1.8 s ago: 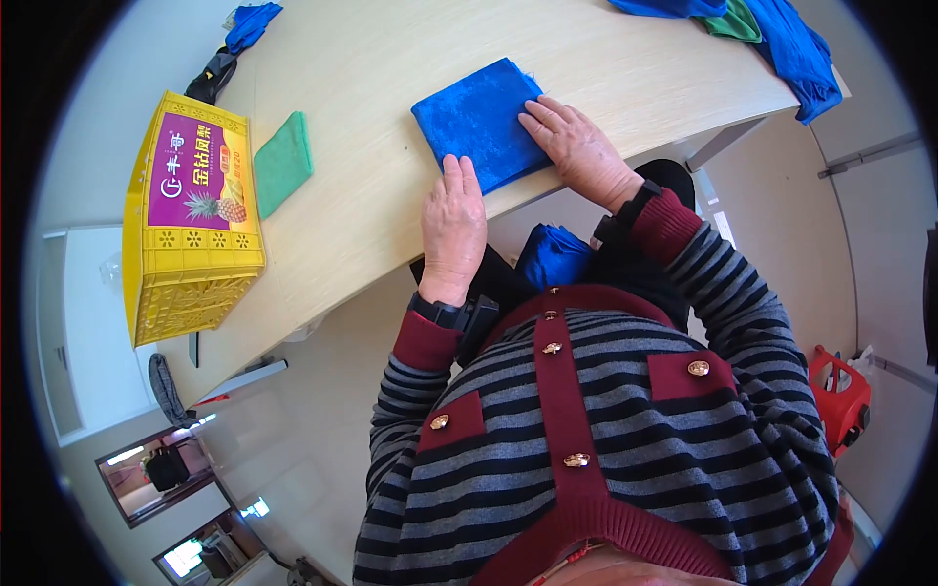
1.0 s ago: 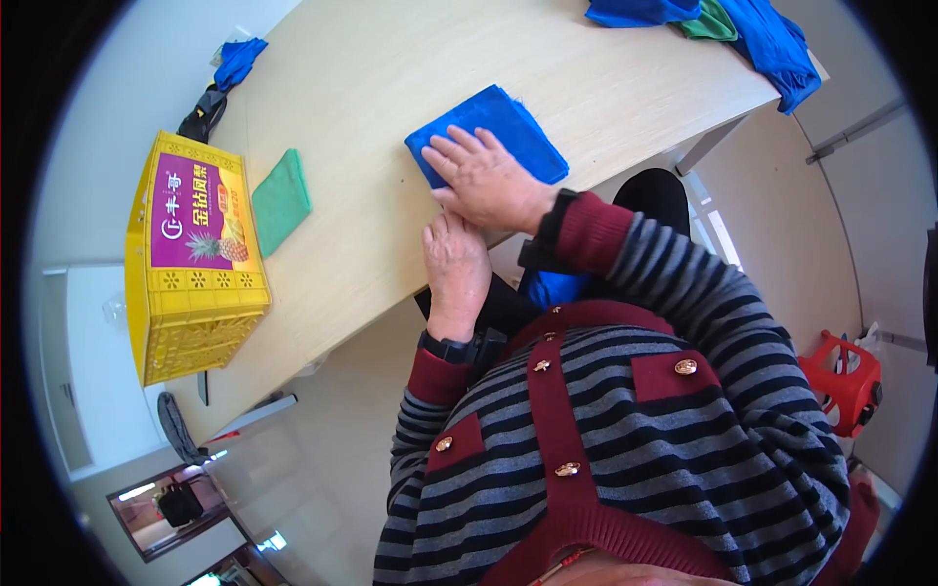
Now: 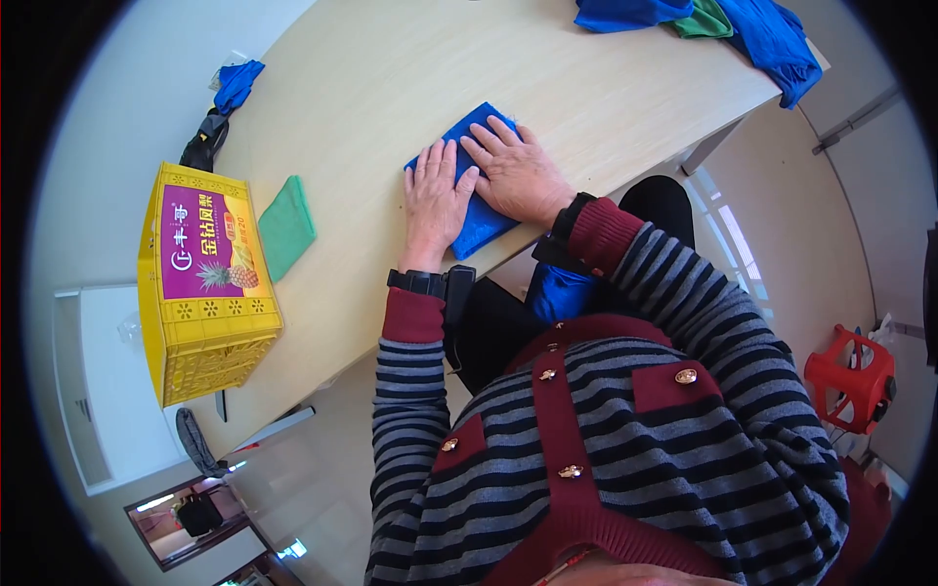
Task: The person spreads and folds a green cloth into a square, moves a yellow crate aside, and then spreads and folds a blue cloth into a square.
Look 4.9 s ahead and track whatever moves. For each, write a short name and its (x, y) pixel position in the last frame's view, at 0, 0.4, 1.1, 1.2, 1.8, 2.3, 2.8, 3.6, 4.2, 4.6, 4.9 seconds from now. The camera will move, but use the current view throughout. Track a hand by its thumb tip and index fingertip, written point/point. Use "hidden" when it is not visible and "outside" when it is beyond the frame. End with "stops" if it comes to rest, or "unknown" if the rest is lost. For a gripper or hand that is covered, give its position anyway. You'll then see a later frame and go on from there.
folded blue cloth: (475, 177) (475, 177) (475, 177) (475, 177) (468, 201) stops
left hand: (475, 172)/(448, 142) (477, 152)/(456, 124) (483, 184)/(455, 147) (482, 184)/(452, 151) (474, 237)/(439, 223) (482, 192)/(453, 163) (475, 184)/(445, 154) (475, 210)/(450, 178) (471, 208)/(450, 176) (466, 210)/(440, 180) (465, 217)/(440, 188)
right hand: (472, 175)/(469, 137) (471, 174)/(469, 137) (471, 178)/(465, 138) (473, 178)/(465, 138) (472, 183)/(480, 171) (470, 198)/(467, 155) (481, 182)/(485, 137) (454, 205)/(454, 160) (499, 181)/(497, 141) (481, 168)/(478, 134) (448, 185)/(439, 157)

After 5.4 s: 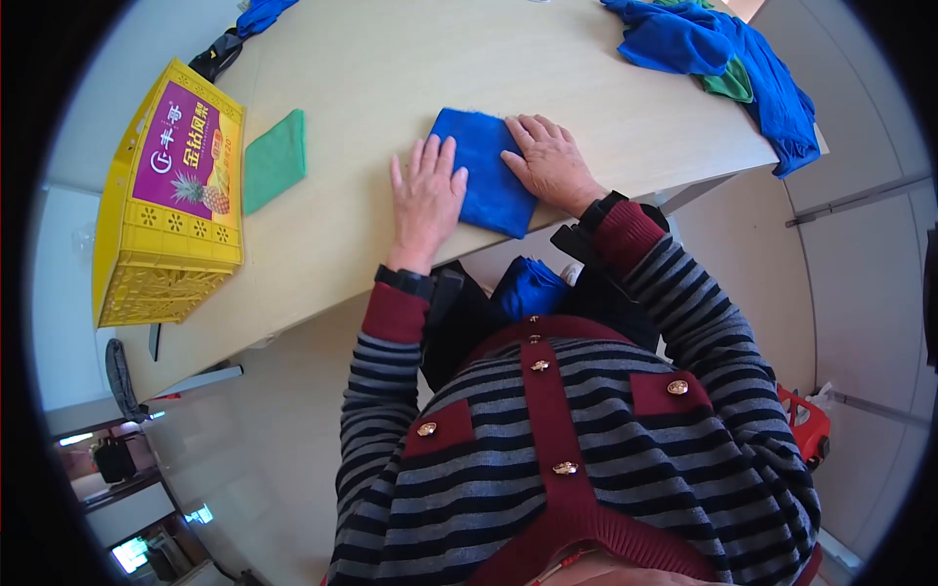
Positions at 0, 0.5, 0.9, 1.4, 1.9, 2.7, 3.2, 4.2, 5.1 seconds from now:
left hand: (463, 173)/(446, 139) (487, 195)/(465, 162) (481, 195)/(462, 160) (460, 195)/(436, 165) (500, 231)/(477, 189) (455, 226)/(462, 198) (471, 180)/(453, 146) (477, 182)/(456, 148) (479, 190)/(461, 155)
right hand: (503, 155)/(509, 122) (464, 182)/(455, 149) (470, 166)/(466, 132) (516, 142)/(517, 115) (459, 179)/(455, 143) (516, 196)/(521, 157) (465, 169)/(469, 134) (501, 156)/(508, 117) (526, 171)/(529, 134)

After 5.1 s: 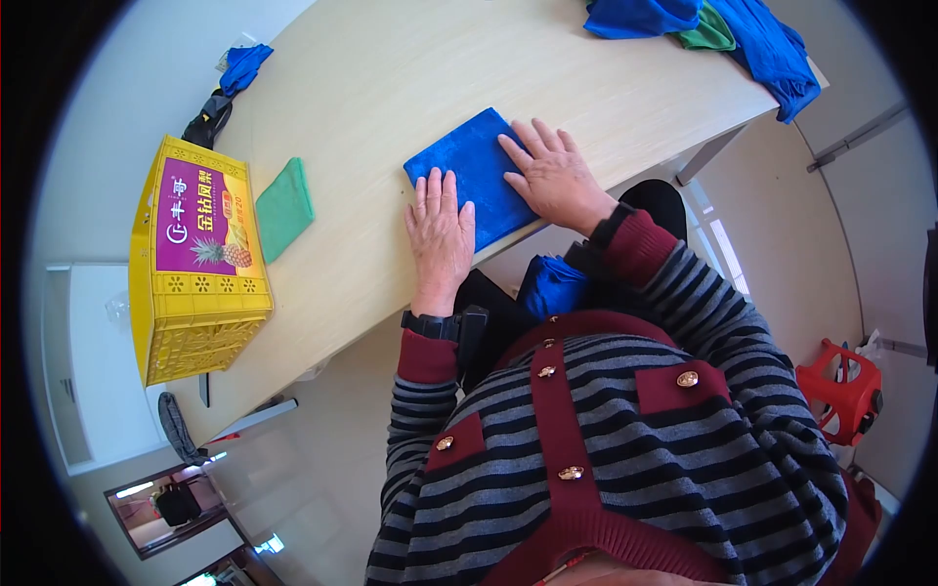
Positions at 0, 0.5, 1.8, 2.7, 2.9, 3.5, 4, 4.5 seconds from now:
left hand: (469, 204)/(445, 174) (487, 237)/(466, 213) (466, 180)/(433, 151) (459, 173)/(430, 149) (448, 181)/(421, 159) (448, 223)/(417, 199) (474, 192)/(448, 162) (470, 192)/(439, 164)
right hand: (509, 176)/(504, 139) (496, 184)/(495, 162) unknown

